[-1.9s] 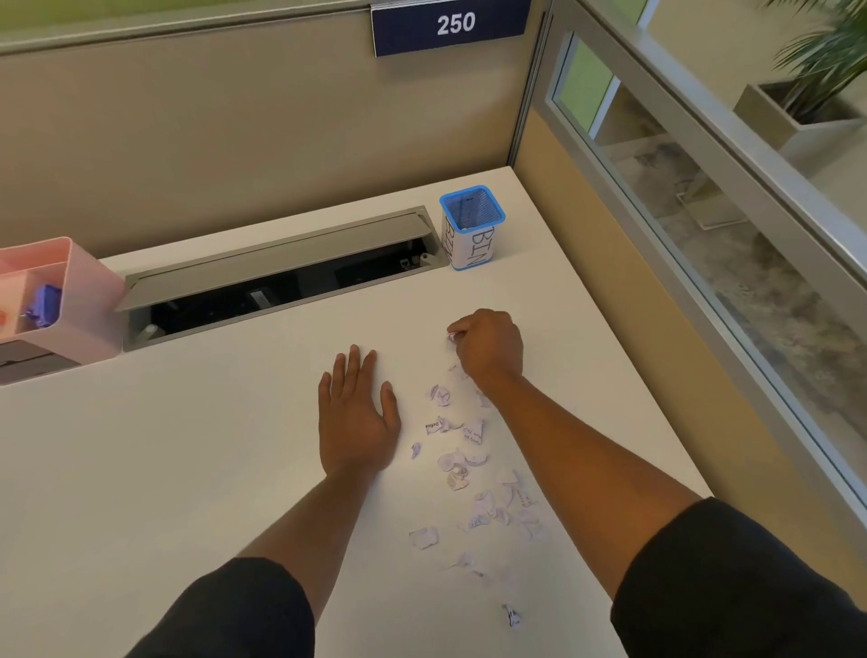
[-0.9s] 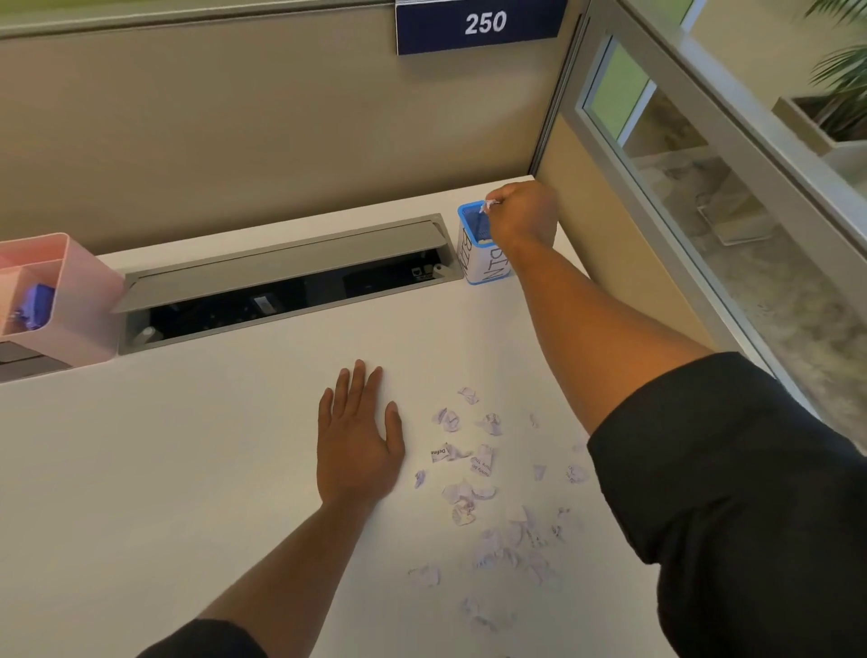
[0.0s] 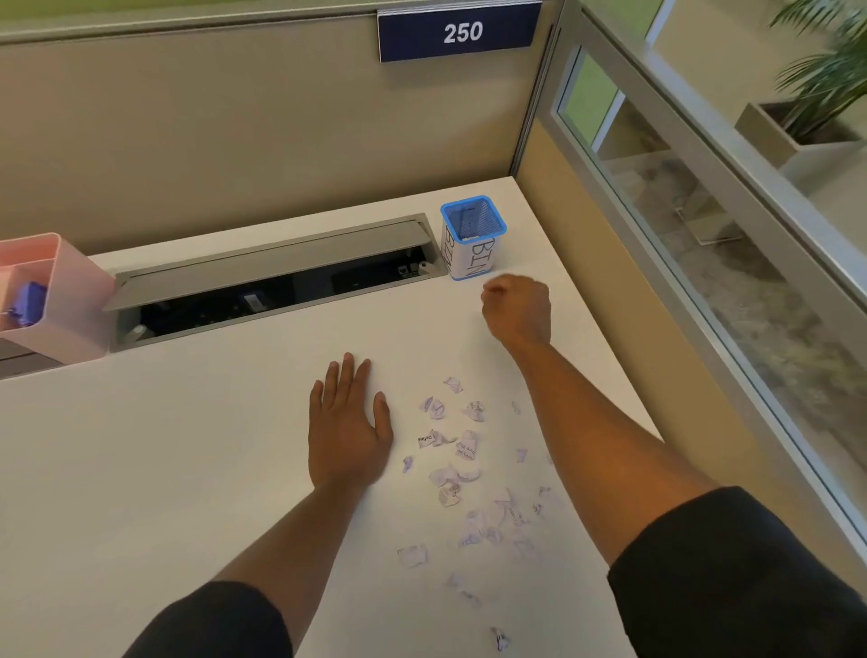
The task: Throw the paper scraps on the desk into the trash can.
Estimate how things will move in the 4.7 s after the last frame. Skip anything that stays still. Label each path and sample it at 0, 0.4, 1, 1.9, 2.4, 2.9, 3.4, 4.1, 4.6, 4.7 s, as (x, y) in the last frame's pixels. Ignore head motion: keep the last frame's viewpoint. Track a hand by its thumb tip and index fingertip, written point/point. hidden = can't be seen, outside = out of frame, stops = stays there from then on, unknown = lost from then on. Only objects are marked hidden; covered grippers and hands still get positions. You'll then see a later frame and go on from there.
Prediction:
bunch of paper scraps: hidden hidden (523, 436) (465, 380) (434, 350) (461, 215) (460, 225) hidden hidden hidden
left hand: (375, 395)/(362, 362) (377, 395)/(362, 361) (377, 399)/(361, 361) (398, 371)/(387, 338) (403, 359)/(395, 328) (402, 359)/(396, 328) (402, 359)/(396, 328) (400, 365)/(394, 331) (382, 409)/(380, 372) (379, 414)/(378, 376)
right hand: (495, 291)/(484, 285) (519, 384)/(532, 381) (517, 454)/(536, 402) (435, 383)/(433, 370) (446, 349)/(444, 341) (475, 216)/(474, 218) (462, 228)/(472, 213) (452, 318)/(443, 313) (418, 424)/(417, 417) (401, 448)/(405, 428)

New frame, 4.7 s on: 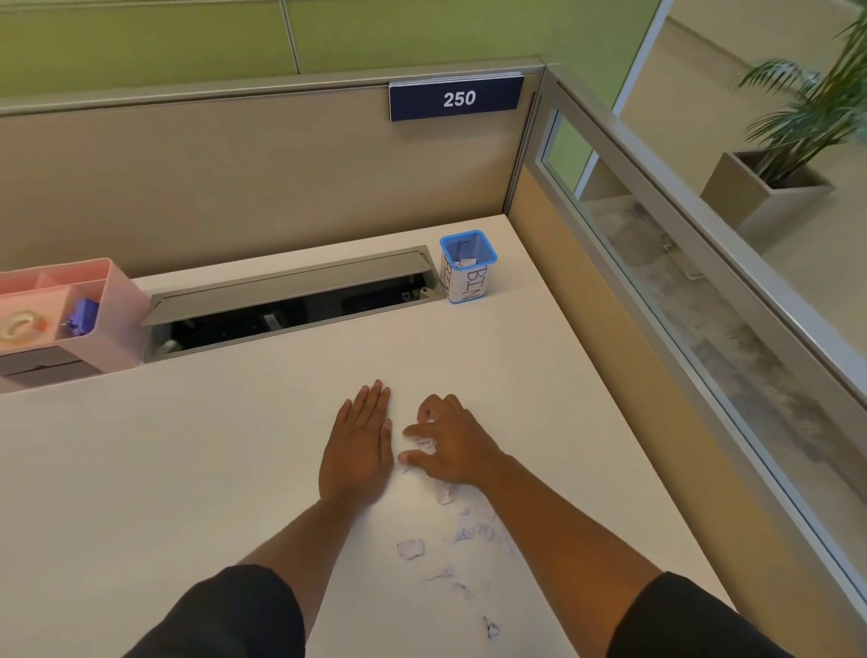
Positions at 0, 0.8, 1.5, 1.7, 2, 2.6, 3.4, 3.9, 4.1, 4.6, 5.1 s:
bunch of paper scraps: (425, 445) (444, 435) (447, 411) (450, 380) (455, 334) (466, 244) hidden hidden hidden hidden hidden
bunch of paper scraps: hidden (456, 471) (456, 471) (456, 471) (456, 471) (456, 471) (456, 471) (450, 473) (447, 474) (436, 468) (431, 440)
left hand: (383, 420)/(383, 386) (385, 422)/(384, 387) (393, 404)/(386, 373) (404, 386)/(394, 357) (409, 378)/(399, 349) (408, 379)/(399, 351) (403, 398)/(396, 366) (384, 449)/(380, 411) (381, 460)/(377, 419) stops
right hand: (403, 450)/(406, 433) (436, 451)/(431, 421) (454, 406)/(439, 408) (446, 390)/(440, 388) (443, 326)/(441, 318) (467, 245)/(468, 240) (464, 336)/(455, 336) (430, 473)/(451, 432) (438, 505)/(442, 448) (448, 469)/(445, 463) (451, 443)/(445, 448)

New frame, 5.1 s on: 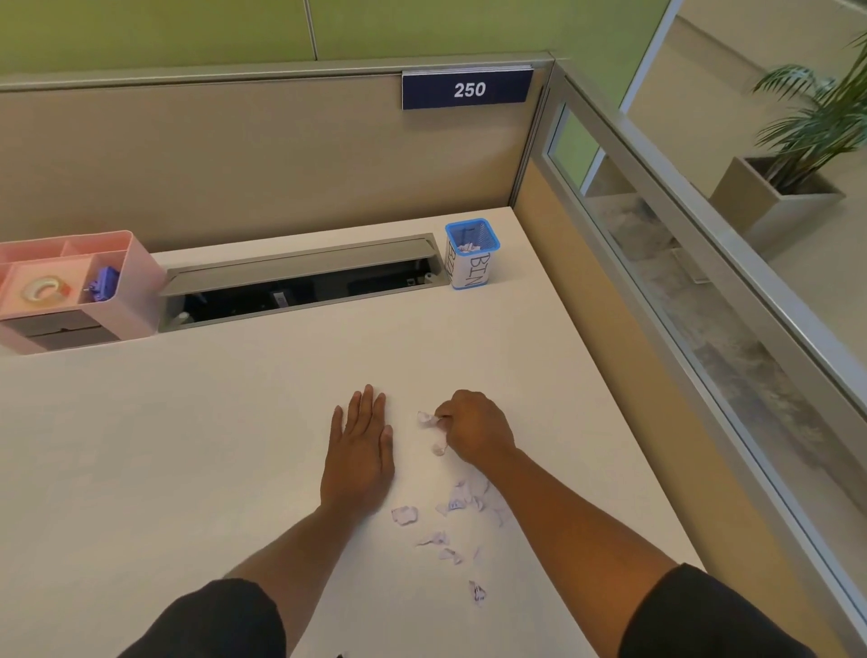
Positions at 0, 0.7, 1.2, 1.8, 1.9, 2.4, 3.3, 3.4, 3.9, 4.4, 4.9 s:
bunch of paper scraps: (428, 418) (459, 280) (467, 229) hidden hidden hidden hidden hidden hidden hidden hidden
small crumpled paper scraps: (439, 449) (439, 449) (439, 449) (439, 449) (439, 449) (439, 449) (430, 461) (430, 458) (448, 419) (440, 437) hidden
left hand: (383, 428)/(377, 393) (402, 384)/(396, 355) (399, 385)/(397, 357) (399, 386)/(397, 357) (399, 386)/(396, 357) (391, 403)/(391, 371) (378, 444)/(372, 406) (378, 445)/(372, 407) (378, 439)/(373, 402) stops
right hand: (447, 419)/(441, 424) (470, 280)/(473, 275) (478, 236)/(481, 231) (488, 234)/(481, 233) (483, 254)/(473, 256) (454, 406)/(439, 405) (445, 450)/(438, 449) (447, 451)/(435, 448) (461, 419)/(448, 417) (450, 432)/(436, 436) (450, 444)/(446, 442)

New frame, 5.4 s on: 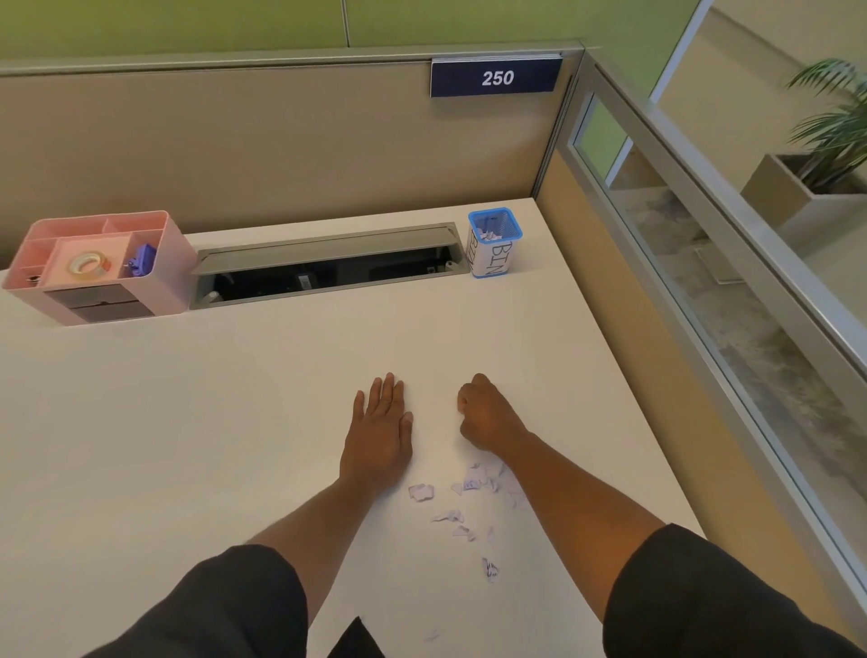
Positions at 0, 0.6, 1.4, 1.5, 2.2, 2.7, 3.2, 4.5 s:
bunch of paper scraps: (421, 493) (421, 493) (421, 493) (421, 493) (421, 493) (420, 500) (443, 502) (437, 465)
left hand: (402, 411)/(395, 378) (429, 369)/(424, 340) (431, 368)/(429, 340) (430, 369)/(428, 340) (403, 416)/(404, 382) (383, 470)/(380, 430) (382, 478)/(377, 435) (387, 462)/(384, 423)
right hand: (475, 415)/(463, 411) (488, 286)/(489, 270) (504, 216)/(500, 216) (506, 212)/(500, 217) (452, 395)/(448, 393) (419, 513)/(413, 488) (473, 553)/(432, 511) (443, 457)/(430, 459)

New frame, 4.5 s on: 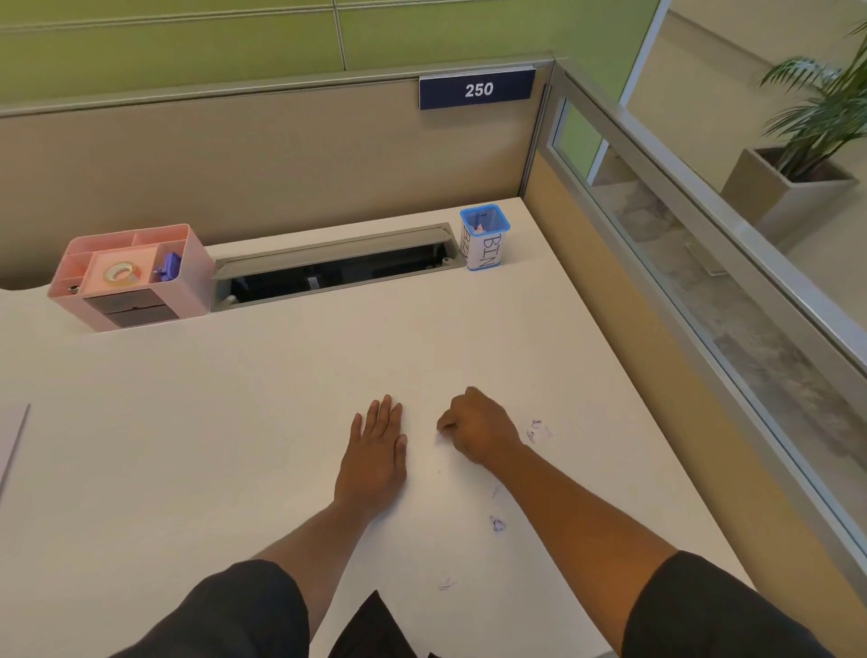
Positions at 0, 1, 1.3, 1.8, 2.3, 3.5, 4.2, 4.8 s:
bunch of paper scraps: (443, 436) (481, 226) (481, 212) hidden hidden hidden hidden hidden
bunch of paper scraps: (536, 431) (536, 431) (536, 431) (536, 431) (536, 431) (492, 403) (484, 368) (486, 224)
left hand: (397, 435)/(393, 401) (427, 358)/(424, 331) (427, 357)/(424, 330) (427, 358)/(425, 331) (429, 356)/(425, 330) (426, 375)/(421, 346) stops
right hand: (448, 425)/(437, 430) (480, 220)/(476, 226) (485, 208)/(487, 210) (491, 202)/(485, 202) (473, 297)/(473, 298) (481, 414)/(491, 394) (492, 368)/(483, 364) (493, 228)/(488, 221)

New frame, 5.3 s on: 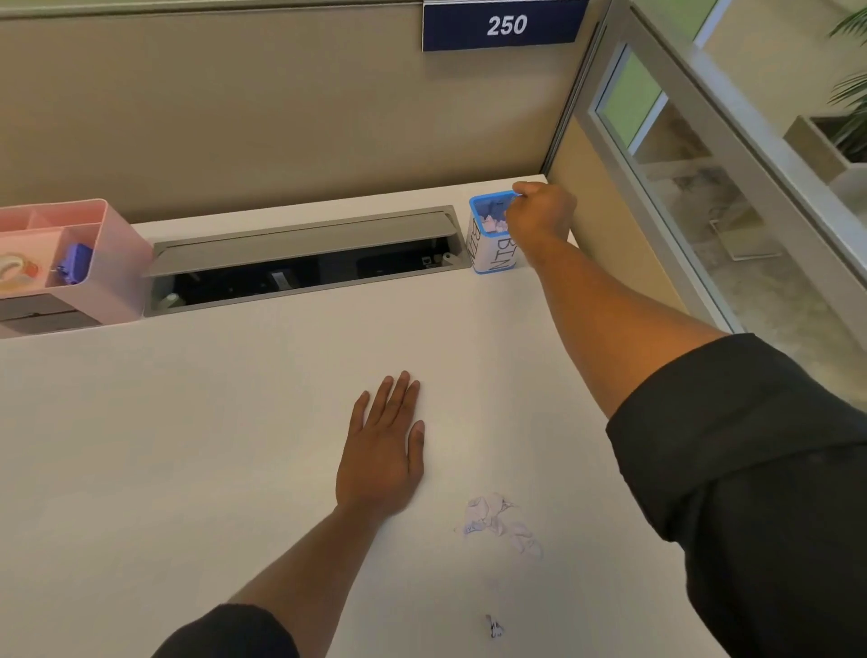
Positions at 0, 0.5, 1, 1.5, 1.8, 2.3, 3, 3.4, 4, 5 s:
small pile of paper scraps: (492, 518) (492, 518) (487, 511) (484, 515) (483, 507) (482, 513) (480, 447) (480, 426) (488, 425) (481, 395)
left hand: (413, 423)/(412, 382) (415, 423)/(412, 382) (441, 646)/(414, 492) outside/(421, 542) outside/(416, 525) (479, 647)/(430, 513) (467, 471)/(457, 416) (464, 437)/(449, 385) (409, 454)/(402, 408) (416, 411)/(410, 370)
right hand: (521, 203)/(518, 188) (498, 296)/(497, 290) (462, 548)/(504, 458) outside/(512, 505) (467, 555)/(509, 475) (465, 585)/(508, 489) (484, 465)/(506, 425) (473, 438)/(503, 397) (480, 474)/(503, 435) (509, 411)/(489, 398)

